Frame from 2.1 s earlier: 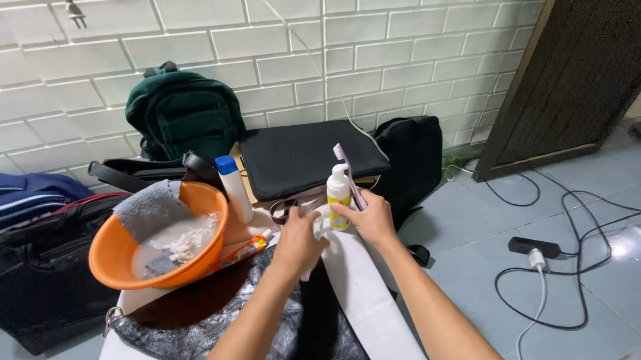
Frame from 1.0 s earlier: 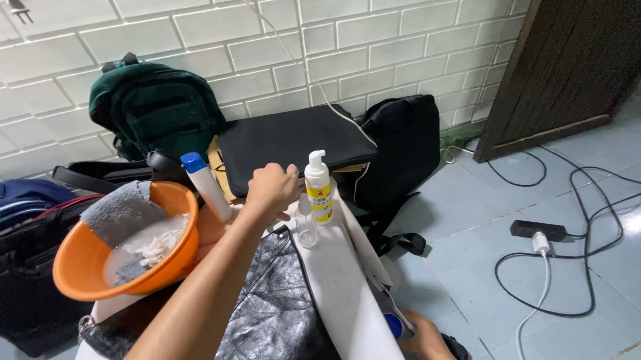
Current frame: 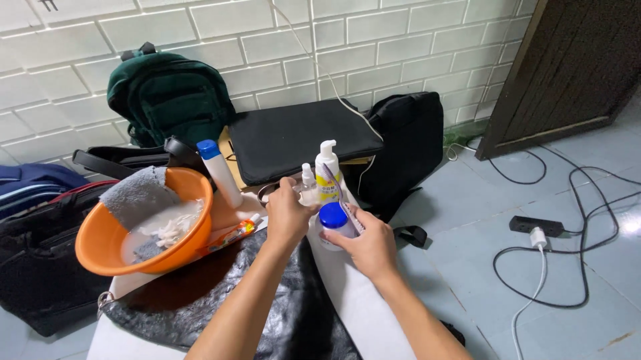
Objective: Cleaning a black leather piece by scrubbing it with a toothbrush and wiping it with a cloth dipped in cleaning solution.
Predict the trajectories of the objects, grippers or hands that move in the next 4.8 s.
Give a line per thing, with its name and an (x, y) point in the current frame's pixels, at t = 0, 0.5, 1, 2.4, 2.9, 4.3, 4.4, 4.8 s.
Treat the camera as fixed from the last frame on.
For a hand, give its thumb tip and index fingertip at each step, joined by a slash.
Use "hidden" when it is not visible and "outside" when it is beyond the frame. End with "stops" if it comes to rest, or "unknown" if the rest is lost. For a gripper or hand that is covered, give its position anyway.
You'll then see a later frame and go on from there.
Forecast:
purple and white toothbrush: (342, 198) (335, 298) outside outside outside outside outside (340, 347)
left hand: (320, 207)/(294, 186) (225, 304)/(205, 269) (227, 326)/(200, 289) (227, 333)/(201, 297) (223, 335)/(198, 299) stops

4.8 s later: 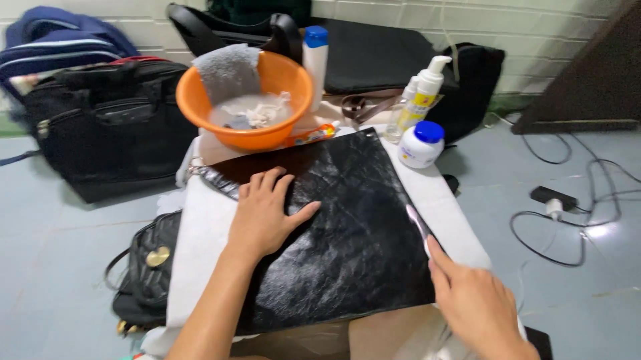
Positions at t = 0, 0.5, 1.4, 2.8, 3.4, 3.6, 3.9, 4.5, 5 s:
purple and white toothbrush: (423, 236) (368, 242) (420, 213) (432, 202) (452, 234) (456, 221) (453, 241) (429, 193) (428, 179)
right hand: (429, 277)/(420, 253) (391, 279)/(386, 244) (442, 252)/(419, 230) (446, 205)/(457, 203) (454, 223)/(465, 218) (461, 219)/(470, 215) (456, 226)/(465, 222) (438, 203)/(454, 204) (430, 193)/(448, 198)

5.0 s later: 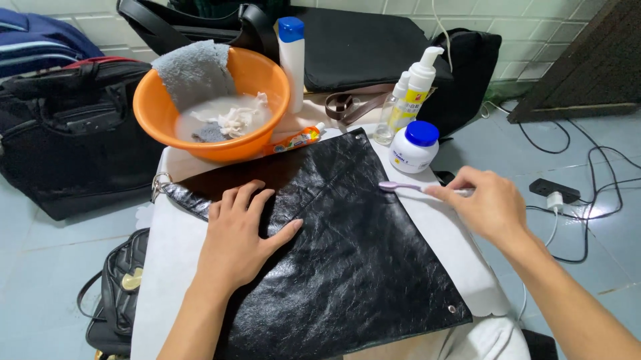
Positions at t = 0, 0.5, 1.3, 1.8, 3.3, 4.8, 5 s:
purple and white toothbrush: (423, 189) (414, 182) (361, 197) (340, 214) (347, 213) (383, 217) (403, 207)
left hand: (299, 226)/(268, 193) (300, 227)/(268, 194) (298, 228)/(268, 196) (299, 228)/(268, 195) (311, 253)/(269, 193) (294, 224)/(270, 195) (282, 217)/(269, 195)
right hand: (425, 204)/(445, 209) (432, 205)/(429, 199) (385, 208)/(397, 219) (368, 221)/(381, 231) (367, 232)/(374, 224) (400, 249)/(399, 229) (411, 245)/(414, 238)

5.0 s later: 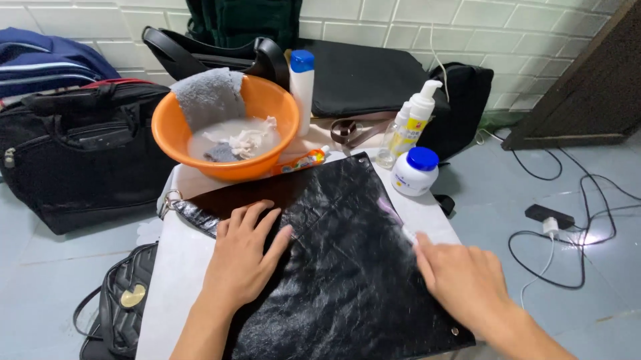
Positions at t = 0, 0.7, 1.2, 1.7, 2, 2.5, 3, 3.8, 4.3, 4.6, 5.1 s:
purple and white toothbrush: (404, 228) (357, 242) (363, 294) (379, 307) (376, 311) (418, 261) (372, 343) (363, 305) (340, 263) (323, 274) (324, 274)
left hand: (289, 236)/(276, 214) (278, 232)/(278, 216) (279, 233)/(277, 213) (283, 235)/(277, 214) (285, 234)/(279, 212) (287, 234)/(281, 213) (285, 234)/(279, 214) (285, 233)/(278, 216) (277, 231)/(279, 215) stops
right hand: (413, 264)/(415, 258) (368, 277)/(374, 259) (395, 315)/(397, 294) (396, 348)/(400, 316) (392, 318)/(445, 289) (429, 309)/(435, 291) (399, 358)/(422, 331) (382, 336)/(385, 307) (360, 293)/(362, 272) (345, 311)/(342, 281) (346, 308)/(346, 281)

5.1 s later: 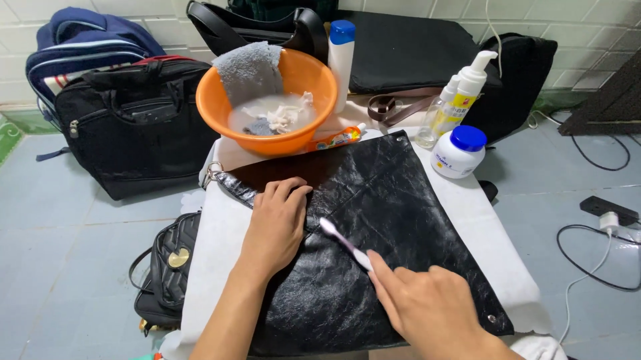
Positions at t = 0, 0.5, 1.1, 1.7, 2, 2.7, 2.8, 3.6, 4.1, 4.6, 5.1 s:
purple and white toothbrush: (354, 250) (352, 255) (345, 250) (354, 268) (345, 259) (346, 247) (346, 246) (352, 265) (341, 251) (350, 261) (421, 243)
right hand: (375, 285)/(375, 258) (371, 289)/(375, 261) (369, 282)/(368, 261) (374, 299)/(377, 272) (367, 293)/(371, 265) (365, 279)/(370, 255) (365, 278)/(368, 254) (376, 294)/(377, 265) (365, 282)/(366, 259) (370, 288)/(373, 262) (440, 281)/(441, 255)

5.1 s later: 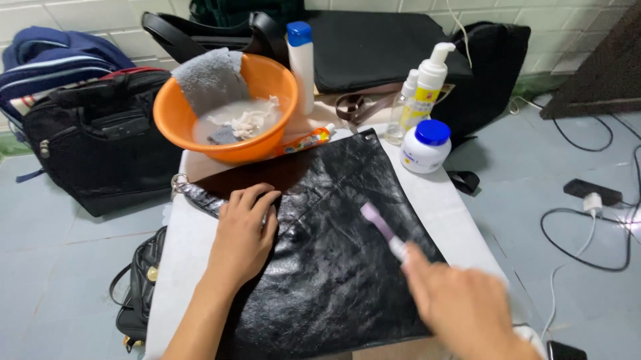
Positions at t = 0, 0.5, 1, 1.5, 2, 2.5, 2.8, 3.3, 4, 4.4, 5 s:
purple and white toothbrush: (392, 239) (390, 281) (418, 284) (428, 257) (386, 278) (365, 277) (370, 272) (403, 201) (386, 204) (332, 230) (329, 206)
right hand: (411, 275)/(412, 250) (426, 324)/(410, 281) (465, 307)/(447, 261) (453, 310)/(439, 266) (429, 311)/(408, 270) (409, 315)/(384, 277) (402, 313)/(390, 269) (412, 254)/(401, 220) (393, 250)/(384, 215) (358, 268)/(347, 228) (348, 245)/(337, 211)

